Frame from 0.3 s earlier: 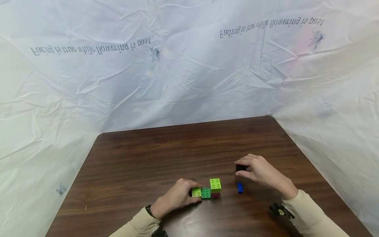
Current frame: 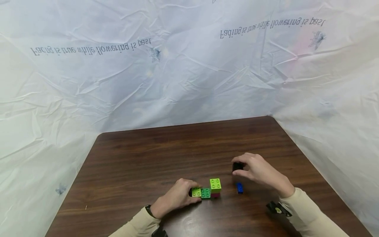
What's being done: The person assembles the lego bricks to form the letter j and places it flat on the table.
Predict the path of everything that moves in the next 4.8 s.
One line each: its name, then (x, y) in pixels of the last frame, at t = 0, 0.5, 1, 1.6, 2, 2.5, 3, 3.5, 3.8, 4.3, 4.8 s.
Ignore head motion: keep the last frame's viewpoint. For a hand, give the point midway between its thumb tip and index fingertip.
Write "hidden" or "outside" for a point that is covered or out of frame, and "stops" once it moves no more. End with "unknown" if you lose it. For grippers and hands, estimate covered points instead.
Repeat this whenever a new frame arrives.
black lego brick: (238, 167) (233, 166) (230, 166) (223, 169) (222, 174) (219, 179) (220, 182) stops
right hand: (234, 170) (230, 170) (227, 170) (219, 173) (218, 178) (216, 184) (216, 188) stops

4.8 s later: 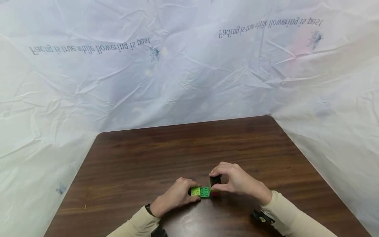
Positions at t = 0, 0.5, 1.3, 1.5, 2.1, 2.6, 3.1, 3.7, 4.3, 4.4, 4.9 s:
black lego brick: (216, 180) (218, 181) (216, 173) (215, 171) (212, 166) (211, 163) (210, 162) (209, 160) stops
magenta and lime lego stack: (214, 191) (216, 190) (217, 186) (216, 186) (215, 181) (214, 179) (214, 177) (213, 175) (210, 172) stops
left hand: (202, 195) (204, 195) (204, 194) (204, 194) (203, 190) (204, 188) (204, 188) (203, 187) (201, 184) (201, 184) (198, 181)
right hand: (212, 186) (215, 186) (213, 177) (212, 176) (209, 169) (209, 167) (209, 165) (208, 163) stops

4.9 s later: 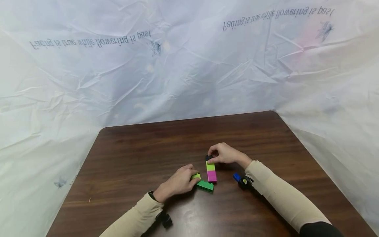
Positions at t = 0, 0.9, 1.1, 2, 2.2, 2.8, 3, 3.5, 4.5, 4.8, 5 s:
right hand: (209, 161) (215, 167) (216, 167) (215, 166) (215, 165) (213, 164) (212, 164) (209, 161) (207, 159) stops

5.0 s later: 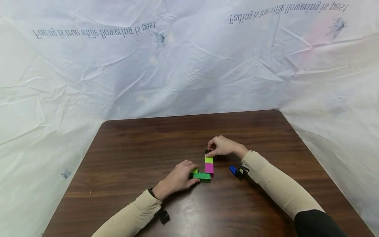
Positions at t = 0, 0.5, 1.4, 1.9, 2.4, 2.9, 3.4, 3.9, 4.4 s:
small blue lego brick: (233, 170) (233, 170) (233, 170) (233, 170) (233, 170) (233, 170) (232, 173) (229, 169) (225, 165)
right hand: (209, 155) (207, 155) (213, 152) (221, 154) (228, 160) (232, 166) (232, 170) (232, 169) (229, 162)

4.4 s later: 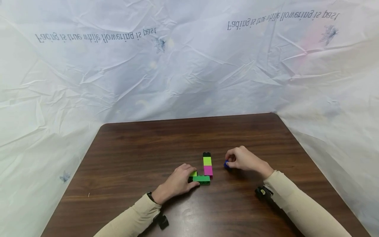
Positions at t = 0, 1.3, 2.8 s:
small blue lego brick: (226, 165) (209, 143) (206, 149)
right hand: (228, 164) (210, 142) (204, 148)

